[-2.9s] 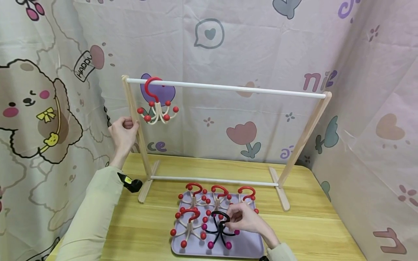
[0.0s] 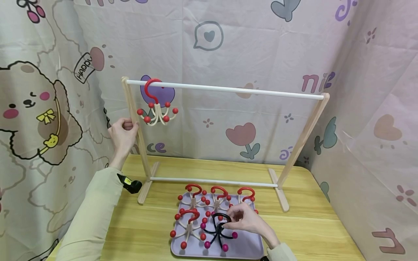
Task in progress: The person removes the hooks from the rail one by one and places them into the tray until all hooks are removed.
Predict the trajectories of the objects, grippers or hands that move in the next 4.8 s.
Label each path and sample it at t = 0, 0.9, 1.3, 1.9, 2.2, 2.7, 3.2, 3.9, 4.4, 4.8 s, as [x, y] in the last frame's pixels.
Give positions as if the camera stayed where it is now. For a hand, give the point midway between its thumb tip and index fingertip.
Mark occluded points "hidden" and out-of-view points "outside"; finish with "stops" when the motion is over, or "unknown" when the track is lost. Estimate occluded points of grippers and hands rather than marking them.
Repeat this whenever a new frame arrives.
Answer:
right hand: [222, 228] [220, 218] [219, 211] [214, 196] [210, 183] [206, 156] [196, 141] [182, 124] [169, 116] [159, 108]

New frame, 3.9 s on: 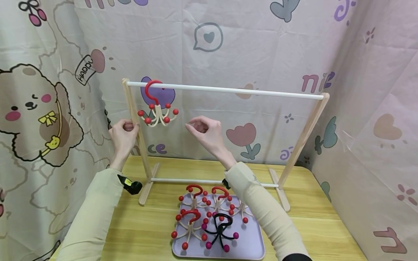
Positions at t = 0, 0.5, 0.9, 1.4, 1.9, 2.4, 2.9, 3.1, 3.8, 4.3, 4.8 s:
red and cream multi-prong hook: [157, 109] [157, 109] [157, 109] [157, 109] [156, 109] [156, 109] [157, 108] [159, 108] [161, 102] [174, 113] [194, 138]
right hand: [182, 125] [169, 117] [160, 109] [147, 102] [141, 98] [141, 99] [149, 97] [152, 96] [157, 91] [173, 104] [195, 130]

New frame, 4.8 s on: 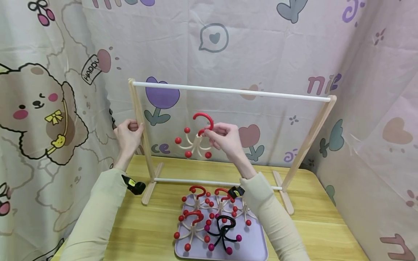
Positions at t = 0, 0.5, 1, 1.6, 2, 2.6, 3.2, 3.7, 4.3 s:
red and cream multi-prong hook: [198, 139] [218, 163] [243, 183] [254, 207] [257, 219] [255, 224] [253, 227] [250, 229] [250, 229]
right hand: [200, 131] [224, 156] [250, 180] [263, 207] [265, 218] [262, 223] [259, 226] stops

